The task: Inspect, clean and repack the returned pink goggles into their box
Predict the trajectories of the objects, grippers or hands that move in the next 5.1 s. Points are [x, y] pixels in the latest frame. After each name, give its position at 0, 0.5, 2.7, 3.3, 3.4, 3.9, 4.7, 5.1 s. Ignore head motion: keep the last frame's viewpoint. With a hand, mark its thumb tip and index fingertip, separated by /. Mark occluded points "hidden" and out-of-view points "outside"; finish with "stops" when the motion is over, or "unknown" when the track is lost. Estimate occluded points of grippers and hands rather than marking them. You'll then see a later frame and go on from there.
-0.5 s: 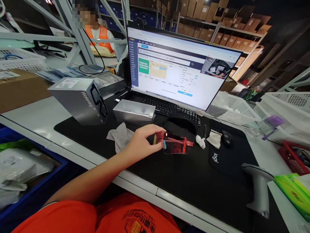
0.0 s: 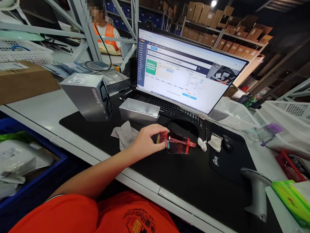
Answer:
pink goggles: [177, 143] [170, 146] [180, 121] [175, 121] [180, 116] [180, 113] [174, 138] [171, 141]
translucent white sleeve bag: hidden hidden [162, 135] [155, 126] [155, 124] [138, 121] [152, 143] [151, 148]
left hand: [166, 140]/[169, 135] [157, 140]/[165, 133] [155, 134]/[155, 136] [141, 112]/[140, 121] [137, 112]/[134, 119] [134, 138]/[138, 138] [143, 160]/[147, 164] [143, 164]/[142, 167]

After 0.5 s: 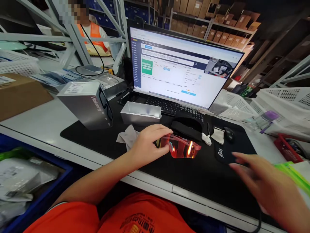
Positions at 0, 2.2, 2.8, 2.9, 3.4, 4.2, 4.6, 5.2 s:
pink goggles: [180, 146] [185, 119] [181, 121] [184, 115] [185, 112] [180, 136] [177, 140] [189, 167]
translucent white sleeve bag: hidden [170, 135] [162, 128] [161, 126] [142, 125] [158, 144] [159, 149] [159, 144]
left hand: [167, 142]/[174, 134] [163, 135]/[161, 137] [147, 116]/[145, 124] [142, 116]/[140, 124] [141, 141]/[145, 141] [153, 162]/[157, 165] [153, 165]/[152, 169] [165, 158]/[166, 162]

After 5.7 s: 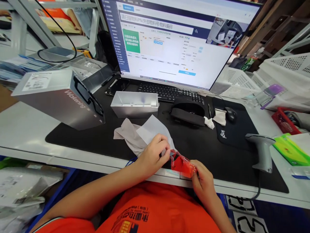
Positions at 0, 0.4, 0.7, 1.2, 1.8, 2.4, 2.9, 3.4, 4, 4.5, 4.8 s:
pink goggles: [183, 164] [179, 164] [177, 159] [183, 139] [181, 146] [170, 151] [172, 150] [167, 148] [192, 142] [182, 147] [168, 151]
translucent white sleeve bag: [156, 132] [153, 125] [156, 123] [167, 128] [167, 130] [157, 140] [162, 141] [166, 150] [191, 143] [182, 149] [170, 153]
left hand: [169, 149]/[170, 154] [180, 149]/[178, 144] [176, 146]/[179, 151] [162, 142]/[161, 146] [170, 148]/[170, 153] [154, 156]/[151, 163] [160, 161]/[162, 168] [178, 180]/[171, 184] [137, 155]/[146, 151] [137, 149]/[145, 143] [138, 150]/[151, 138]
right hand: [193, 169]/[186, 168] [190, 168]/[181, 164] [188, 162]/[181, 159] [191, 153]/[185, 153] [184, 157]/[179, 161] [179, 159]/[174, 162] [179, 158]/[173, 157] [175, 157]/[173, 145] [193, 154]/[193, 147] [188, 158]/[184, 152] [171, 167]/[168, 163]

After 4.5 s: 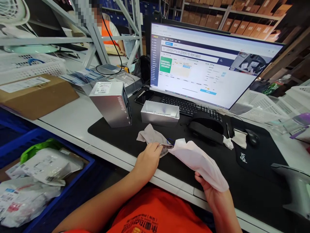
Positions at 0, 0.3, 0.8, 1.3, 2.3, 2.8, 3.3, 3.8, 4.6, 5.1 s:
pink goggles: [200, 159] [185, 160] [180, 159] [192, 161] hidden hidden hidden hidden hidden hidden
black zip case: [206, 130] [206, 130] [206, 130] [206, 130] [206, 130] [206, 130] [206, 130] [206, 130] [206, 131] [196, 151]
translucent white sleeve bag: [200, 161] [188, 164] [184, 165] [195, 165] hidden hidden hidden hidden hidden hidden
grey drawstring pouch: [153, 138] [152, 135] [156, 136] [174, 134] [188, 151] [187, 153] [192, 157] [196, 161] [277, 168] [221, 145]
left hand: [156, 153]/[163, 149] [158, 154]/[171, 145] [163, 156]/[180, 145] [173, 157]/[191, 148] [179, 171]/[183, 163] [178, 177]/[172, 183] [169, 186]/[158, 192] [177, 156]/[176, 160] [194, 136]/[202, 130] [188, 162]/[193, 162]
right hand: [206, 172]/[202, 165] [189, 177]/[184, 173] [185, 170]/[180, 162] [196, 165]/[207, 149] [194, 161]/[194, 166] [195, 166]/[194, 170] [239, 157]/[237, 154] [233, 157]/[231, 154] [272, 173]/[289, 155] [217, 157]/[227, 138]

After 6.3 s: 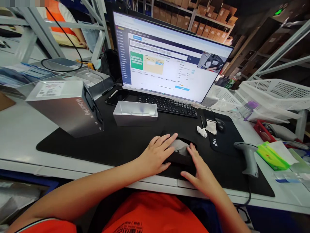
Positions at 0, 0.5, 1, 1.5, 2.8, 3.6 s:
black zip case: [177, 154] [186, 153] [177, 153] [175, 150] [172, 153] [178, 157]
left hand: [169, 163]/[175, 151] [175, 158]/[184, 140] [173, 162]/[183, 138] [152, 154]/[151, 154] [183, 159]/[177, 150] [167, 168]/[175, 136]
right hand: [183, 171]/[186, 148] [192, 168]/[202, 146] [176, 166]/[180, 135] [181, 160]/[179, 140] [172, 148]/[166, 138] [200, 155]/[193, 148]

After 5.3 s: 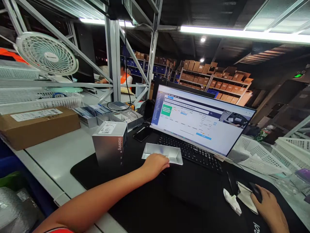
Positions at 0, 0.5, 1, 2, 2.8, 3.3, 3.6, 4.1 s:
open silver box tray: [163, 155] [186, 170] [187, 175] stops
black computer mouse: [256, 192] [255, 193] [255, 192] [247, 186] stops
left hand: [169, 166]/[165, 168] [193, 183]/[192, 182] [176, 143]/[179, 142] [167, 147]/[167, 144] [167, 147]/[164, 145] stops
right hand: [252, 192]/[255, 186] [252, 193]/[253, 187] [253, 194]/[254, 187] [178, 150]/[175, 146] [182, 150]/[178, 145] [179, 148]/[181, 145] [183, 150]/[186, 148] [186, 152]/[190, 150]

